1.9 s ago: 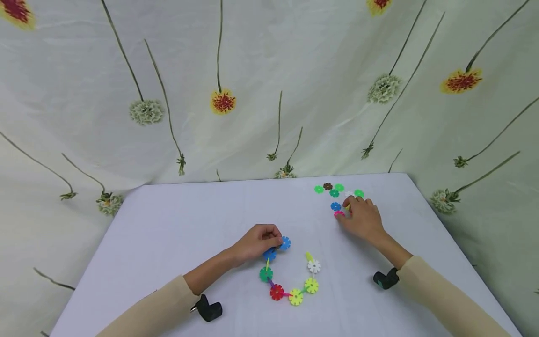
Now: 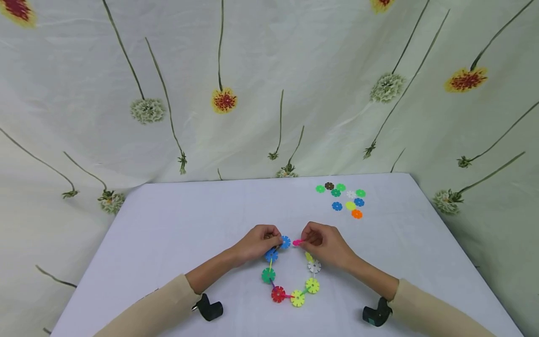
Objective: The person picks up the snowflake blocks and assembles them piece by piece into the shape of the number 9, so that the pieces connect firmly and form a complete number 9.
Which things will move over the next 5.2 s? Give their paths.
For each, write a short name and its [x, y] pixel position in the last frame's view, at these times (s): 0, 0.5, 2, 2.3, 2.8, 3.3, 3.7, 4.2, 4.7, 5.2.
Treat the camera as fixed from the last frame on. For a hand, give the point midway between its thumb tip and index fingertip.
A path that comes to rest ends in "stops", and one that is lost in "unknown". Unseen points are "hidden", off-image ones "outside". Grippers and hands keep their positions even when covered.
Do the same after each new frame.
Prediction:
blue snowflake block: [337, 206] [337, 206] [337, 205] [335, 207] [326, 219] [309, 236] [301, 241] [299, 243] [298, 243] [294, 243]
right hand: [291, 243] [286, 245] [327, 207] [325, 207] [317, 216] [300, 232] [292, 237] [291, 238] [289, 238] [299, 261]

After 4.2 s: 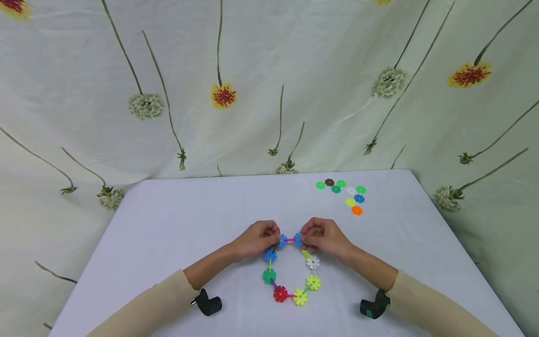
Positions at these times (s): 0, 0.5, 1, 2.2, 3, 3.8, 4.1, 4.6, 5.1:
pink snowflake block: [290, 241] [290, 241] [287, 241] [287, 247] [287, 249] [287, 250] [284, 248] [279, 248] [275, 247]
blue snowflake block: [299, 240] [298, 240] [294, 240] [293, 244] [295, 244] [295, 245] [292, 243] [288, 244] [284, 242]
left hand: [270, 238] [270, 239] [268, 238] [276, 240] [282, 241] [283, 242] [280, 241] [276, 241] [273, 240]
right hand: [290, 235] [289, 235] [299, 258] [293, 252] [295, 250] [293, 245] [305, 227] [310, 194] [313, 183]

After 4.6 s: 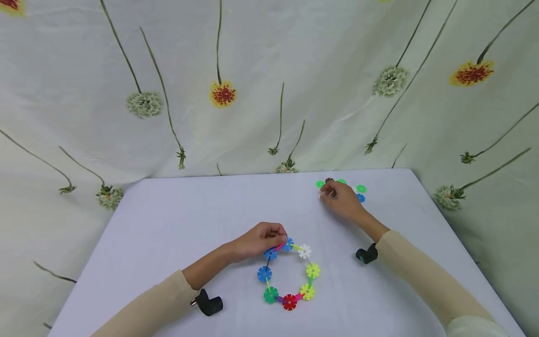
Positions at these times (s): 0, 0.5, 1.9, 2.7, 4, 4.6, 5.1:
light green snowflake block: [320, 184] [320, 182] [306, 207] [299, 238] [292, 245] stops
right hand: [310, 194] [313, 182] [296, 205] [291, 237] [286, 245] [312, 215] [325, 189]

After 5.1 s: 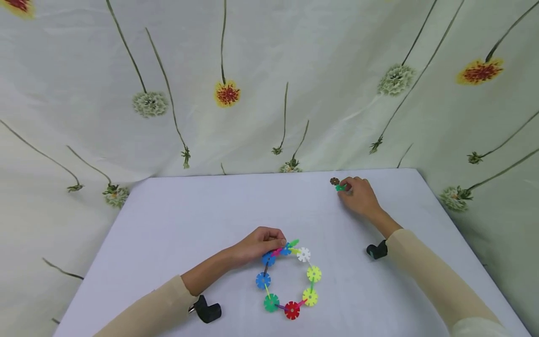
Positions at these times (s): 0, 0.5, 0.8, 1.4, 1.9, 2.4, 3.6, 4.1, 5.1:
multicolored snowflake block assembly: [289, 279] [287, 278] [289, 279] [291, 279] [291, 279] [291, 279] [293, 272] [303, 276] [292, 279]
dark green snowflake block: [340, 188] [339, 188] [337, 191] [321, 215] [312, 231] [304, 239] [299, 232] [299, 235] [294, 238]
left hand: [274, 246] [272, 245] [274, 246] [275, 246] [275, 246] [275, 245] [274, 241] [281, 241] [282, 236]
right hand: [329, 189] [329, 188] [327, 190] [312, 211] [301, 226] [293, 232] [290, 229] [294, 240] [320, 193]

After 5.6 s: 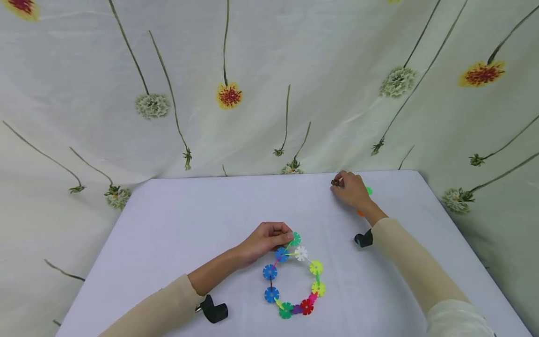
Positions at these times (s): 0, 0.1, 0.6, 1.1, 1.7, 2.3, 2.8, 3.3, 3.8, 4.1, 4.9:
brown snowflake block: [335, 183] [335, 183] [334, 183] [332, 187] [317, 210] [308, 224] [302, 233] [300, 236] [302, 236] [302, 233] [298, 235]
right hand: [323, 183] [323, 184] [325, 183] [324, 185] [309, 208] [299, 220] [293, 230] [293, 236] [296, 234] [310, 226] [354, 210]

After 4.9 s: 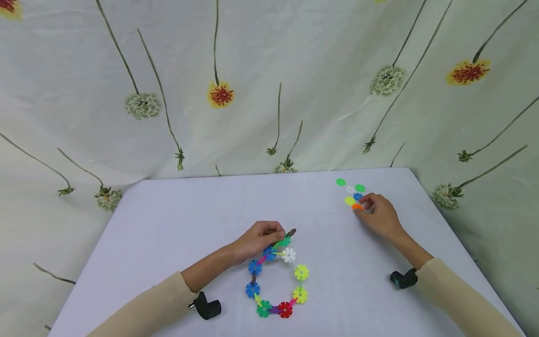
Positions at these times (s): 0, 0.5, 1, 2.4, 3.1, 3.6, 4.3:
orange snowflake block: [356, 207] [357, 207] [350, 208] [302, 227] [297, 232] [300, 237] [294, 234]
right hand: [347, 207] [347, 208] [342, 207] [293, 223] [288, 229] [292, 233] [288, 230]

